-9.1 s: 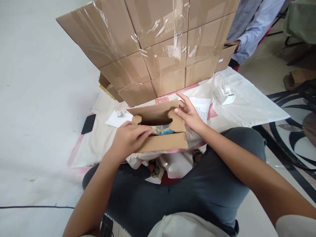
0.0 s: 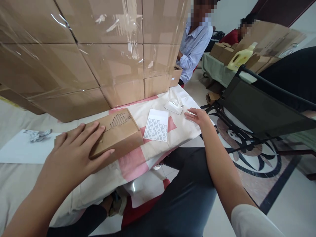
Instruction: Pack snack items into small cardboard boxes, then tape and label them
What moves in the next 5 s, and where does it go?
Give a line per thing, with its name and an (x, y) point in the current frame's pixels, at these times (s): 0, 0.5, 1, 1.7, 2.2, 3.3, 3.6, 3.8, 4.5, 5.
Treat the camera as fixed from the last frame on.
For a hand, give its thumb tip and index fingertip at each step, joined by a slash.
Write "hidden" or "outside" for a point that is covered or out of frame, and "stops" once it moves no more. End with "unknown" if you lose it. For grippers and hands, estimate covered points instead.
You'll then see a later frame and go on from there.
right hand: (189, 109)/(192, 109) (188, 109)/(194, 110) (184, 112)/(188, 116) (183, 111)/(188, 114) (187, 111)/(189, 116) (192, 107)/(197, 111) (205, 107)/(198, 112) (206, 107)/(199, 112) (185, 104)/(188, 99) (186, 107)/(186, 109)

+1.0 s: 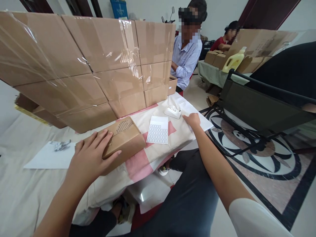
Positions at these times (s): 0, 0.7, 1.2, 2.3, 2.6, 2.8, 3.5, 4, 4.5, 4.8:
right hand: (183, 116)/(187, 120) (181, 115)/(187, 118) (185, 115)/(188, 119) (189, 110)/(195, 114) (201, 110)/(195, 115) (201, 110)/(196, 114) (182, 109)/(185, 104) (184, 111)/(184, 113) (183, 113)/(184, 116) (180, 117)/(182, 117)

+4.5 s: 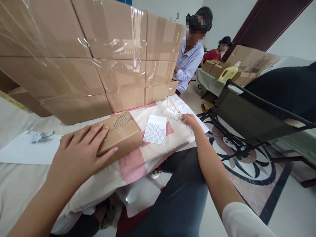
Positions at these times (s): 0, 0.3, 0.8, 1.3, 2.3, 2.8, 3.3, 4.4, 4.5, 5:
strip of clear tape: hidden hidden hidden hidden hidden hidden (180, 118) (111, 156) (102, 169) (101, 173)
left hand: (113, 148)/(108, 124) (114, 148)/(108, 126) (116, 148)/(108, 127) (116, 148)/(109, 127) (115, 149)/(107, 128) (115, 148)/(109, 127) (115, 148)/(108, 128) (98, 170)/(91, 149) (103, 183)/(101, 160) (93, 175)/(97, 177)
right hand: (181, 115)/(182, 118) (178, 119)/(180, 119) (178, 113)/(181, 118) (178, 112)/(182, 116) (179, 113)/(182, 117) (179, 116)/(181, 117) (180, 116)/(182, 117) (113, 155)/(110, 157) (108, 169)/(101, 174) (106, 176)/(101, 177)

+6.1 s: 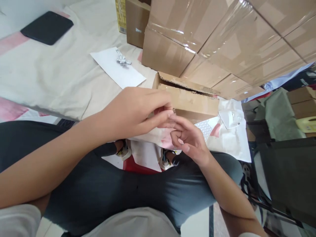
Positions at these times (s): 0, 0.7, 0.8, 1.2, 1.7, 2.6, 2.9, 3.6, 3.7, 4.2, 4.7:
small cardboard box with torn patch: (187, 99) (187, 99) (187, 99) (187, 99) (187, 99) (188, 104) (187, 104) (187, 101) (187, 100) (188, 102) (192, 103)
strip of clear tape: (172, 117) (171, 114) (172, 110) (172, 94) (166, 93) (168, 98) (167, 99) (169, 99) (169, 99) (167, 101) (172, 106)
left hand: (169, 111)/(162, 116) (171, 96)/(162, 99) (173, 88)/(163, 92) (186, 73)/(171, 76) (171, 76)/(161, 78) (169, 83)/(162, 81) (169, 84)/(160, 82) (169, 83)/(165, 77) (169, 83)/(167, 82) (169, 79)/(170, 84) (164, 92)/(164, 74)
right hand: (178, 144)/(168, 116) (169, 137)/(165, 143) (169, 133)/(164, 140) (164, 111)/(156, 117) (166, 108)/(158, 115) (170, 116)/(162, 123) (169, 113)/(162, 124) (178, 114)/(169, 130) (178, 112)/(169, 130) (167, 113)/(163, 132) (163, 131)/(168, 140)

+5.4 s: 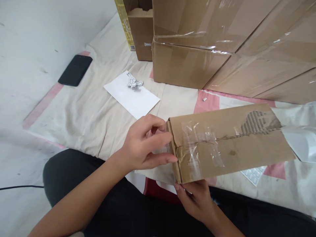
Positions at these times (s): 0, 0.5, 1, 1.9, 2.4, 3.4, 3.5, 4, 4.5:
small cardboard box with torn patch: (228, 142) (226, 141) (221, 142) (218, 142) (213, 139) (215, 132) (215, 133) (214, 132) (214, 136)
strip of clear tape: (193, 151) (193, 152) (186, 151) (179, 157) (183, 157) (170, 122) (169, 123) (167, 127) (168, 135)
left hand: (178, 161)/(172, 142) (177, 162)/(171, 144) (175, 172)/(173, 148) (182, 137)/(173, 130) (184, 128)/(180, 134) (178, 100)/(178, 94) (179, 102)/(178, 97) (180, 104)/(177, 93) (177, 131)/(181, 105)

